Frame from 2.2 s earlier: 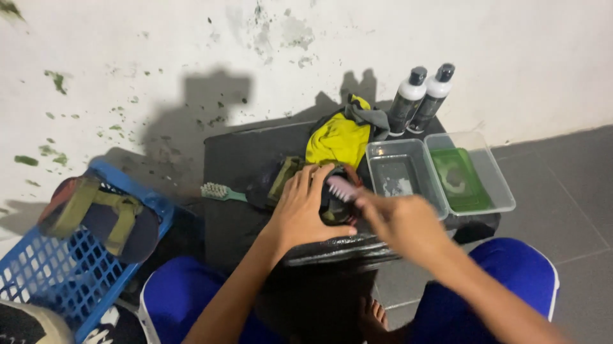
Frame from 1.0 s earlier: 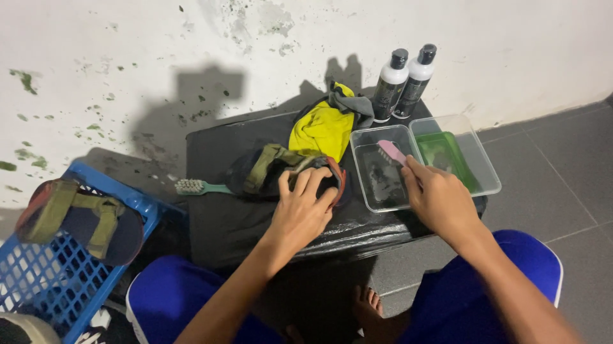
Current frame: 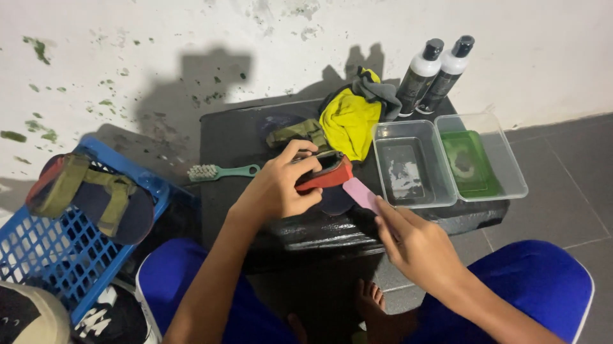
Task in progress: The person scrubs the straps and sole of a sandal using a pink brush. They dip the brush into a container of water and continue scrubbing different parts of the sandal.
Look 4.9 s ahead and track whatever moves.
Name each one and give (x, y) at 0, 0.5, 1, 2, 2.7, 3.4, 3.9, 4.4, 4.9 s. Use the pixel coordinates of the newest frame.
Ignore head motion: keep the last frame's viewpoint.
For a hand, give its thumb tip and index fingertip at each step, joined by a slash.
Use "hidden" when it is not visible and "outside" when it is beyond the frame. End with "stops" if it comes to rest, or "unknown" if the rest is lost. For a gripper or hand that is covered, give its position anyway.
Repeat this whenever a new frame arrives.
pink scrub brush: (370, 201) (347, 209) (339, 212) (352, 209) (349, 203) (337, 199) (346, 191) (337, 212) (351, 208)
left hand: (316, 191)/(316, 175) (312, 186)/(314, 171) (311, 184)/(312, 171) (312, 184)/(313, 171) (314, 184)/(313, 172) (314, 175)/(312, 178) (313, 185)/(312, 171) stops
right hand: (384, 225)/(378, 196) (365, 239)/(362, 204) (354, 242)/(350, 209) (369, 238)/(369, 204) (365, 232)/(359, 200) (349, 227)/(339, 200) (362, 217)/(354, 184) (351, 250)/(344, 218) (368, 243)/(362, 209)

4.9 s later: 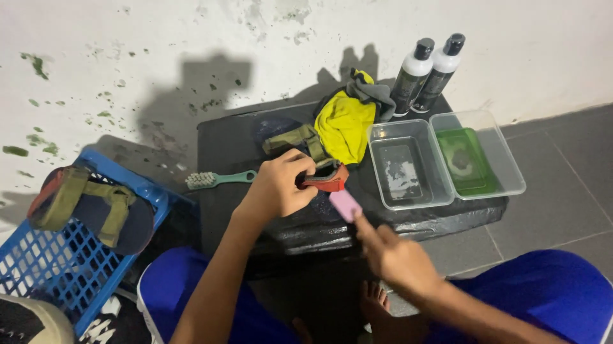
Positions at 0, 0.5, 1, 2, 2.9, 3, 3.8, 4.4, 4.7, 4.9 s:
pink scrub brush: (350, 209) (342, 215) (347, 216) (348, 214) (356, 203) (353, 211) (345, 222) (351, 221) (351, 229) (363, 210)
right hand: (368, 244)/(360, 210) (361, 249)/(352, 215) (361, 251)/(356, 217) (365, 254)/(359, 218) (374, 232)/(368, 200) (372, 244)/(365, 212) (363, 257)/(354, 226) (367, 254)/(362, 223) (369, 260)/(364, 228) (380, 239)/(376, 209)

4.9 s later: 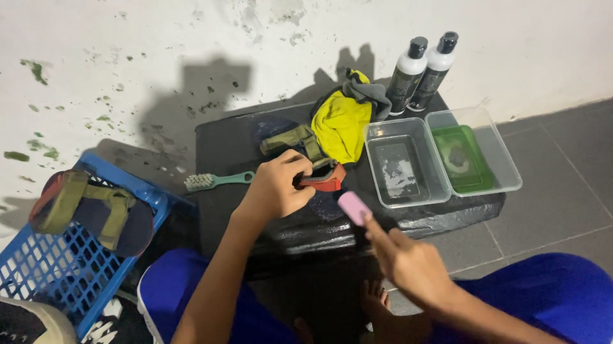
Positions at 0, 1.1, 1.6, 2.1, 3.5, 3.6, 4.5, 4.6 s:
pink scrub brush: (359, 212) (360, 207) (340, 219) (357, 199) (352, 204) (362, 216) (424, 178) (425, 175)
left hand: (306, 190)/(306, 178) (310, 190)/(308, 178) (306, 191)/(305, 181) (308, 189)/(305, 178) (308, 196)/(305, 183) (312, 203)/(306, 188) (279, 151)/(287, 138) (274, 150)/(279, 140)
right hand: (376, 241)/(371, 211) (375, 235)/(370, 205) (354, 251)/(347, 221) (371, 222)/(365, 195) (368, 228)/(360, 205) (379, 233)/(369, 212) (434, 188)/(429, 180) (433, 185)/(429, 177)

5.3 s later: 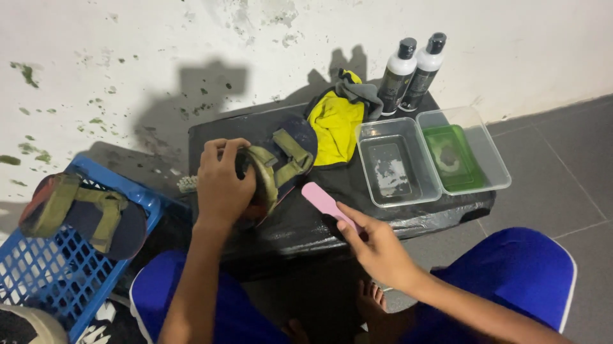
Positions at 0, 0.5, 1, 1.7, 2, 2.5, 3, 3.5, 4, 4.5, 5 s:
pink scrub brush: (332, 208) (306, 208) (309, 190) (299, 194) (295, 203) (305, 190) (304, 203) (390, 152) (408, 155) (334, 197) (323, 194)
navy sandal with olive straps and red heel strap: (276, 167) (274, 171) (277, 171) (278, 173) (279, 173) (280, 173) (277, 174) (278, 170) (269, 151) (278, 180) (281, 185)
left hand: (248, 168)/(246, 146) (253, 174)/(254, 161) (255, 177)/(258, 165) (260, 178)/(261, 167) (260, 178)/(262, 166) (262, 177)/(261, 163) (245, 173)/(233, 159) (268, 169)/(240, 158) (248, 172)/(207, 150) (260, 161)/(262, 144) (270, 171)/(260, 149)
right hand: (341, 229)/(338, 208) (313, 225)/(309, 206) (318, 201)/(312, 193) (302, 206)/(298, 194) (299, 213)/(294, 202) (312, 202)/(311, 192) (316, 219)/(311, 209) (396, 163)/(397, 157) (409, 164)/(413, 159) (342, 213)/(340, 193) (334, 210)/(331, 194)

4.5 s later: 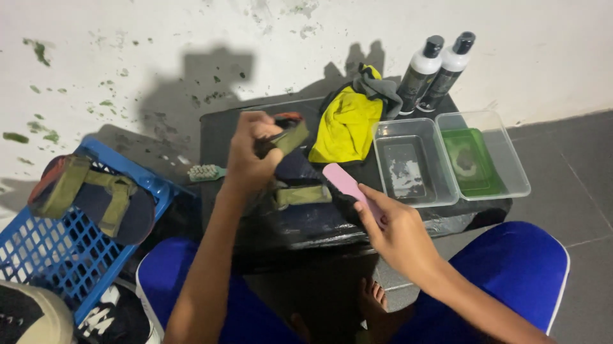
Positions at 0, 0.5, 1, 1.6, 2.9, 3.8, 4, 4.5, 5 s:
pink scrub brush: (353, 192) (341, 189) (340, 183) (326, 199) (332, 186) (329, 181) (326, 183) (314, 195) (322, 186)
navy sandal with olive straps and red heel strap: (295, 172) (297, 177) (301, 183) stops
left hand: (278, 151)/(281, 133) (286, 162)/(278, 138) (280, 165)/(285, 142) (283, 171)/(284, 146) (284, 167)/(288, 148) stops
right hand: (362, 209)/(359, 188) (352, 206)/(349, 189) (355, 200)/(346, 186) (346, 221)/(338, 197) (348, 208)/(339, 189) (343, 205)/(336, 183) (342, 205)/(334, 186) (330, 219)/(320, 200) (337, 212)/(329, 190)

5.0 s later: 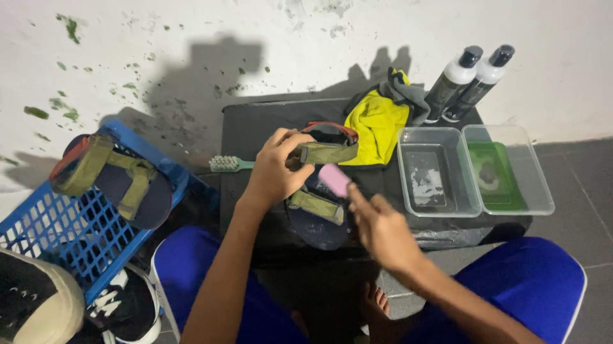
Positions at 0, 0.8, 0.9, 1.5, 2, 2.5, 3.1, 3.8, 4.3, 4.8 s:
pink scrub brush: (340, 184) (436, 164) (435, 171) (433, 167) (399, 180) (383, 201) (358, 204) (363, 204) (353, 209) (359, 205)
navy sandal with olive straps and red heel strap: (320, 184) (321, 183) (321, 183) (318, 182) (322, 164) stops
left hand: (307, 163)/(313, 143) (301, 188)/(292, 149) (302, 206)/(302, 173) (298, 208)/(302, 189) (320, 197)/(311, 179) (319, 214)/(324, 179) (317, 215)/(322, 182) (317, 216)/(321, 186) stops
right hand: (354, 211)/(347, 189) (448, 188)/(452, 172) (442, 190)/(443, 175) (440, 187)/(447, 171) (413, 207)/(412, 184) (384, 224)/(390, 205) (366, 228)/(369, 210) (369, 227)/(374, 209) (357, 233)/(365, 221) (365, 226)/(369, 210)

